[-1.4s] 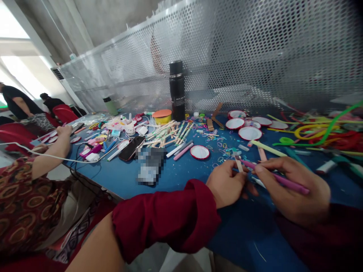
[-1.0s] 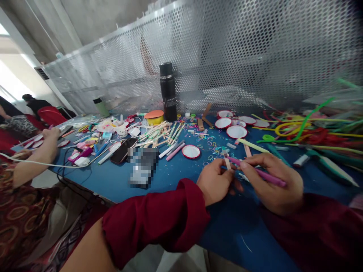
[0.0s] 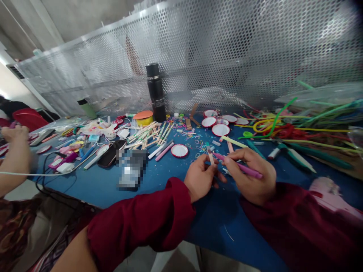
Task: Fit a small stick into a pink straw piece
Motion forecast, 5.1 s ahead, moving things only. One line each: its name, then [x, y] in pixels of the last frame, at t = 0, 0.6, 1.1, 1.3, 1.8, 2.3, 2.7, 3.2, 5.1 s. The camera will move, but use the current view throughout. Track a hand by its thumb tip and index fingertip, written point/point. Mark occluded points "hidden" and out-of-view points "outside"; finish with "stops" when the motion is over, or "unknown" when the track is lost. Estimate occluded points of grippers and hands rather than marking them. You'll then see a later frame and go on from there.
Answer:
pink-purple marker pen: [238, 167] [238, 166] [236, 166] [236, 165] [237, 166] [239, 165] [241, 163] [243, 166] [234, 155]
right hand: [227, 158]/[228, 161] [227, 158]/[228, 161] [226, 158]/[227, 161] [226, 158]/[227, 161] [226, 158]/[227, 160] [225, 157]/[225, 158] [225, 155]/[223, 155] [226, 161]/[225, 158] [217, 148]/[218, 152]

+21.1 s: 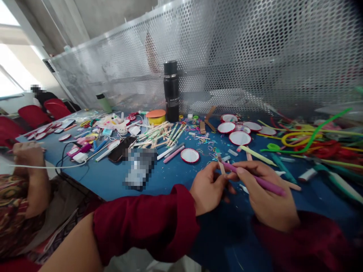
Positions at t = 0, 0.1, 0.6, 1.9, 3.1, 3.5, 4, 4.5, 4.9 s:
pink-purple marker pen: [254, 178] [254, 179] [253, 180] [257, 176] [258, 178] [261, 178] [257, 180] stops
left hand: [234, 173]/[233, 172] [235, 172]/[233, 173] [239, 175]/[234, 174] [234, 173]/[236, 169] [239, 173]/[239, 171] [237, 173]/[235, 168] [240, 175]/[239, 172] stops
right hand: [238, 166]/[235, 167] [238, 167]/[234, 167] [238, 167]/[234, 168] [239, 164]/[237, 167] [238, 165]/[239, 167] [242, 167]/[243, 168] [242, 167]/[240, 170] stops

